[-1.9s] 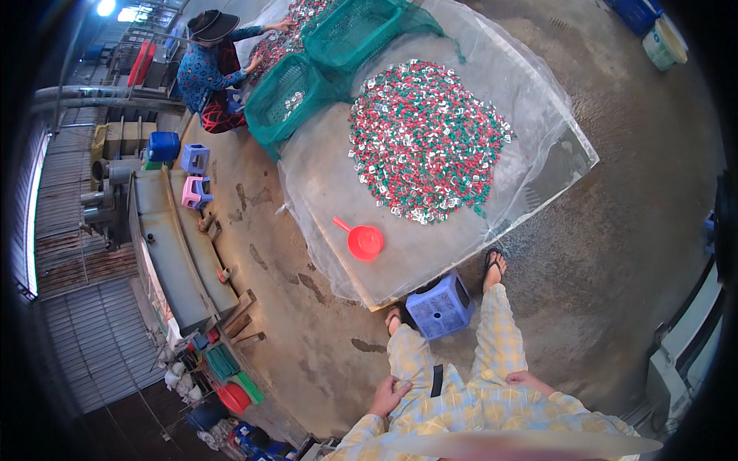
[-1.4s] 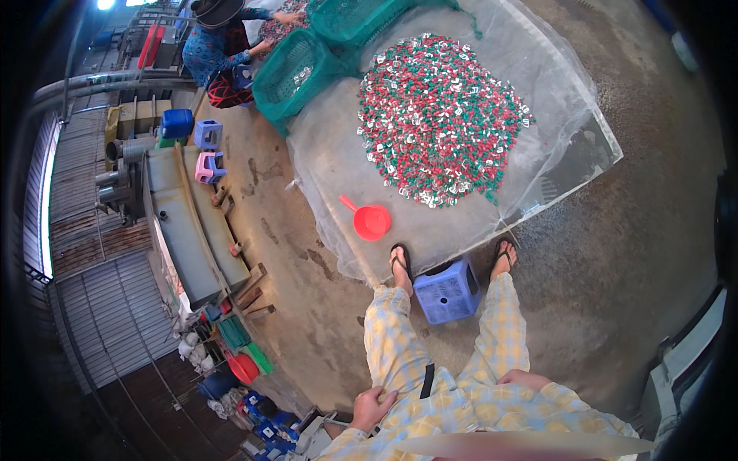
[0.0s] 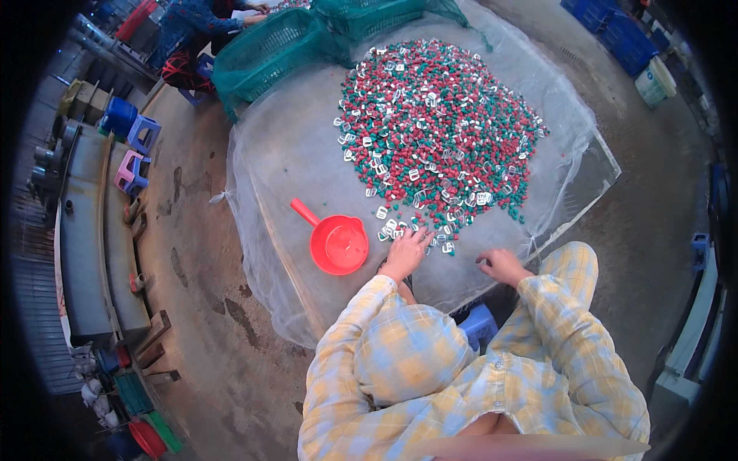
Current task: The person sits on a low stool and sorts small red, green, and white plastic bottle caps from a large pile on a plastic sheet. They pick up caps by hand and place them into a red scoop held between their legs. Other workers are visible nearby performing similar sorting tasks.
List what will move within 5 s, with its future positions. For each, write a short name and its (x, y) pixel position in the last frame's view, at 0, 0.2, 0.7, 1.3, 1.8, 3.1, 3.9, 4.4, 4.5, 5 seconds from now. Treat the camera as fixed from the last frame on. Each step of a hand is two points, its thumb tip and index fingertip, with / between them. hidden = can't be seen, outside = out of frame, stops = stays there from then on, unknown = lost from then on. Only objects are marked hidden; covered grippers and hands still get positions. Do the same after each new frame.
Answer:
bunch of silver buckles: (393, 229) (391, 225) (408, 238) (422, 219) (411, 219) (404, 230) (406, 238) (376, 237) (370, 237) (337, 236)
bunch of silver buckles: hidden hidden hidden hidden (431, 220) (456, 223) (464, 229) (464, 233) (461, 236) (454, 243)
left hand: (420, 251)/(427, 238) (418, 244)/(420, 231) (409, 246)/(413, 236) (426, 220)/(430, 211) (416, 223)/(415, 216) (411, 234)/(407, 230) (412, 240)/(408, 238) (427, 220)/(429, 211) (425, 218)/(426, 210) (342, 229)/(333, 232)
right hand: (480, 267)/(479, 261) (474, 269)/(474, 263) (420, 238)/(412, 235) (435, 222)/(431, 219) (432, 220)/(432, 222) (450, 228)/(453, 227) (462, 227)/(465, 226) (462, 238)/(456, 234) (458, 243)/(458, 237) (456, 249)/(460, 243)

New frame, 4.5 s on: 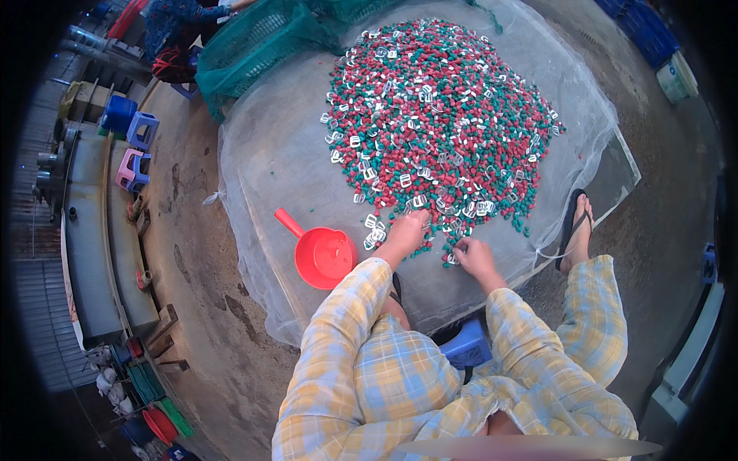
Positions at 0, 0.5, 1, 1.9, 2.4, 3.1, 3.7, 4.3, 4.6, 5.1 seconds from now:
bunch of silver buckles: (364, 244) (328, 243) (331, 254) (331, 254) hidden hidden hidden hidden hidden hidden
bunch of silver buckles: (461, 245) (454, 252) (456, 248) (439, 279) hidden hidden hidden hidden hidden hidden
bunch of silver buckles: hidden hidden (377, 231) (377, 231) (371, 236) (418, 281) hidden hidden hidden hidden
bunch of silver buckles: hidden hidden hidden hidden (474, 213) (469, 216) (423, 276) hidden hidden hidden
bunch of silver buckles: hidden hidden hidden hidden hidden (386, 247) (386, 246) (419, 254) (417, 249) (406, 265)
left hand: (422, 227)/(423, 218) (331, 240)/(321, 244) (297, 259)/(286, 258) (410, 256)/(407, 245) (376, 240)/(370, 232) (421, 289)/(419, 282) (387, 242)/(381, 234) (416, 252)/(412, 248) (408, 255)/(407, 251) (405, 268)/(401, 267)
right hand: (458, 254)/(459, 245) (456, 258)/(460, 252) (449, 254)/(457, 247) (438, 283)/(434, 274) (470, 220)/(474, 209) (473, 220)/(467, 209) (426, 274)/(423, 271) (422, 251)/(420, 249) (421, 243)/(421, 241) (421, 244)/(420, 238)

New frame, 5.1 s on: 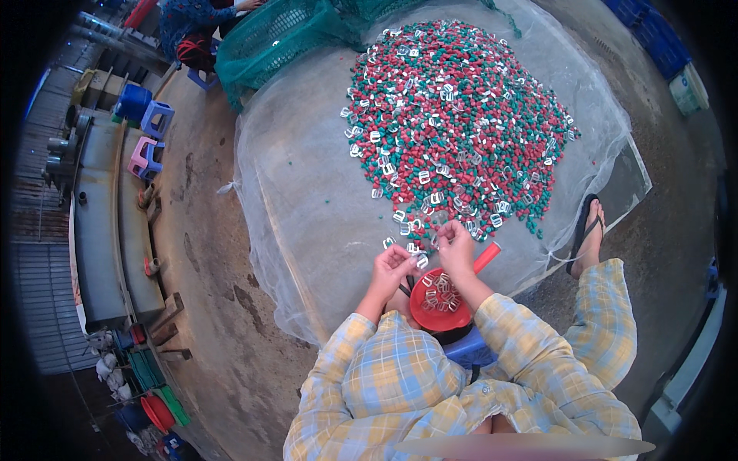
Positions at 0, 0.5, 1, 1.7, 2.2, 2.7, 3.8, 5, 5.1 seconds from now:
bunch of silver buckles: hidden (405, 229) (396, 228) (382, 235) (374, 241) (401, 236) (412, 250) (445, 228) (445, 223)
bunch of silver buckles: hidden (497, 200) (494, 217) (501, 207) (490, 192) (462, 206) (449, 222) hidden hidden
left hand: (418, 264)/(414, 263) (409, 236)/(404, 229) (396, 228)/(391, 221) (382, 234)/(378, 230) (382, 239)/(375, 237) (402, 239)/(393, 237) (409, 259)/(408, 252) (440, 240)/(433, 237) (443, 232)/(435, 231)
right hand: (435, 240)/(433, 235) (491, 212)/(492, 206) (493, 223)/(498, 221) (496, 214)/(505, 206) (496, 191)/(496, 195) (469, 203)/(467, 204) (450, 221)/(449, 223) (454, 226)/(444, 229) (456, 220)/(446, 227)

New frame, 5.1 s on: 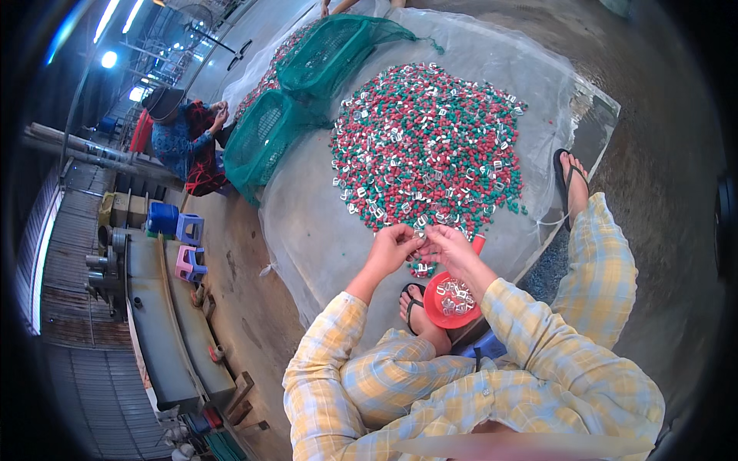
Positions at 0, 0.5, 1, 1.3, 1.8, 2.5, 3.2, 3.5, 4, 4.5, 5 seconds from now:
bunch of silver buckles: hidden hidden hidden hidden hidden (393, 235) (403, 260) (409, 255) (410, 266) (423, 271) (405, 272)
bunch of silver buckles: hidden hidden hidden hidden hidden (488, 202) (471, 231) (467, 230) (470, 231) (461, 227) (459, 235)
left hand: (421, 242)/(415, 244) (420, 232)/(416, 236) (417, 224)/(416, 221) (419, 228)/(418, 232) (421, 232)/(419, 235) (401, 240)/(398, 237) (407, 261)/(405, 261) (413, 258)/(409, 255) (408, 267)/(407, 260) (429, 280)/(423, 270) (420, 274)/(415, 271)
right hand: (426, 228)/(423, 237) (425, 231)/(417, 229) (428, 228)/(426, 227) (424, 234)/(424, 235) (424, 237)/(425, 239) (490, 193)/(486, 194) (467, 236)/(470, 225) (468, 233)/(472, 228) (470, 235)/(470, 229) (464, 239)/(466, 231) (463, 241)/(459, 231)

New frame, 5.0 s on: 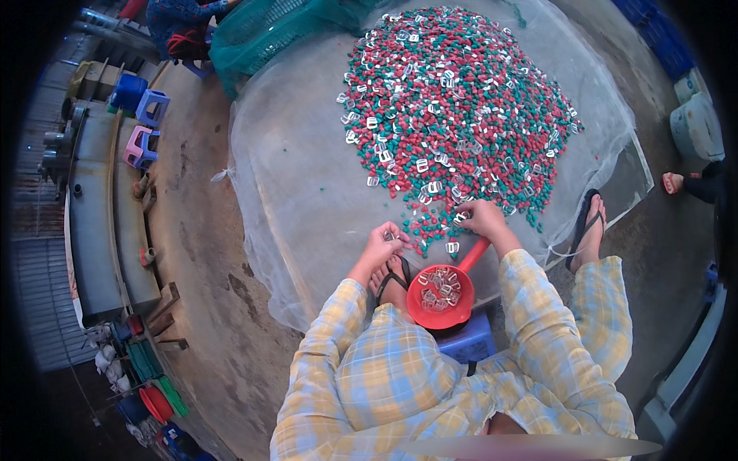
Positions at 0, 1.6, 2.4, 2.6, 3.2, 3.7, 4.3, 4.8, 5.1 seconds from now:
bunch of silver buckles: (462, 217) (485, 224) (488, 223) (484, 224) (485, 226) (492, 222) (504, 206) (460, 204) (460, 219)
left hand: (407, 245)/(403, 239) (447, 249)/(462, 245) (434, 245)/(442, 232) (429, 243)/(429, 221) (417, 234)/(418, 222) (413, 230)/(410, 215) (431, 222)/(433, 220) (411, 232)/(410, 228) (409, 236)/(401, 233)
right hand: (465, 226)/(464, 213) (483, 233)/(483, 221) (489, 216)/(484, 215) (482, 227)/(482, 218) (486, 234)/(482, 222) (486, 228)/(488, 221) (505, 197)/(507, 191) (459, 214)/(459, 203) (462, 221)/(463, 217)

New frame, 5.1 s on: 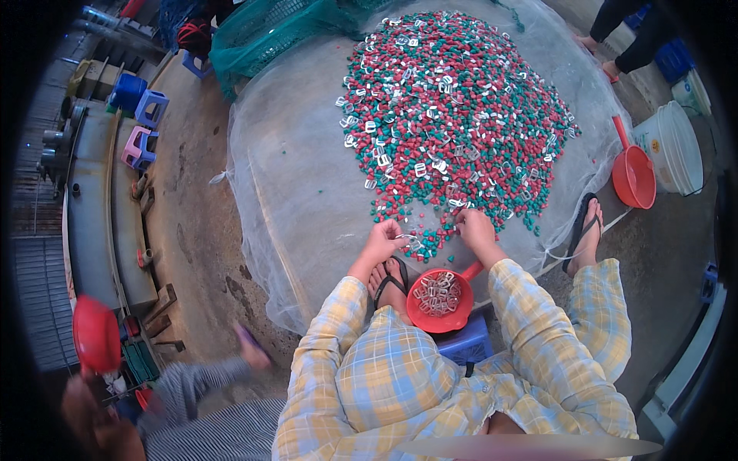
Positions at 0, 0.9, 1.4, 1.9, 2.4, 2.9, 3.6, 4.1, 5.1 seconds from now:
bunch of silver buckles: (458, 224) (431, 277) hidden hidden hidden hidden hidden hidden hidden
bunch of silver buckles: (404, 239) (403, 234) (402, 232) (405, 230) (407, 229) (409, 227) (411, 241) (441, 293) hidden
left hand: (407, 240)/(399, 236) (406, 247)/(407, 237) (407, 243)/(401, 235) (441, 226)/(445, 223) (415, 235)/(415, 225) (414, 224)/(415, 222) (412, 245)/(415, 236) (438, 293)/(446, 285) (407, 229)/(418, 212)
right hand: (459, 226)/(461, 221) (431, 280)/(426, 268) (458, 234)/(461, 227) (479, 217)/(482, 217) (444, 240)/(444, 226) (474, 216)/(476, 217) (464, 244)/(468, 233) (456, 251)/(448, 246) (441, 303)/(434, 292)

